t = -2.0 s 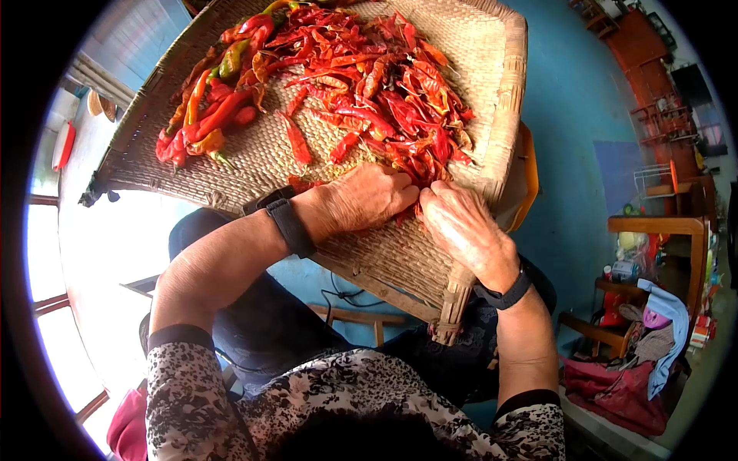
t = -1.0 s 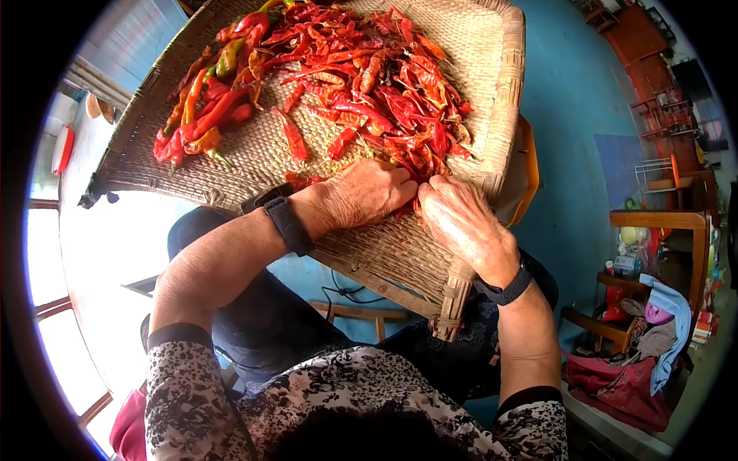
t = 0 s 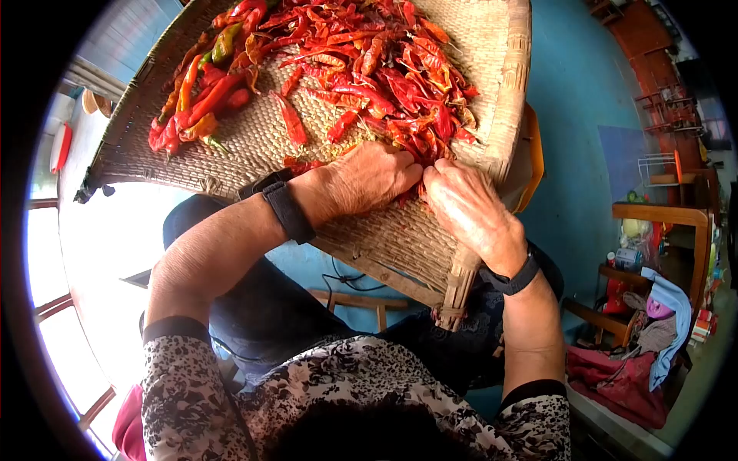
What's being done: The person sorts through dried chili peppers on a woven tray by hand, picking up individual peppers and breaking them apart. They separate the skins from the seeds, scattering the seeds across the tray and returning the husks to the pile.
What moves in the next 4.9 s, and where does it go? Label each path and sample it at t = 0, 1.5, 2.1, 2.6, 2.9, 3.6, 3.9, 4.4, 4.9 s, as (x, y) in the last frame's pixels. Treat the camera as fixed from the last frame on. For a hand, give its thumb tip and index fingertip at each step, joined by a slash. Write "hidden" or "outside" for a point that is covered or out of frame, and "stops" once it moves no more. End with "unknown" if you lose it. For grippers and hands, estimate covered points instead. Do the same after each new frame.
right hand: (436, 196)/(426, 170) (439, 196)/(430, 175) (441, 200)/(430, 174) (441, 199)/(431, 174) (443, 198)/(433, 175) (440, 193)/(433, 174) (444, 196)/(432, 172) (442, 192)/(437, 182) (445, 204)/(433, 180)

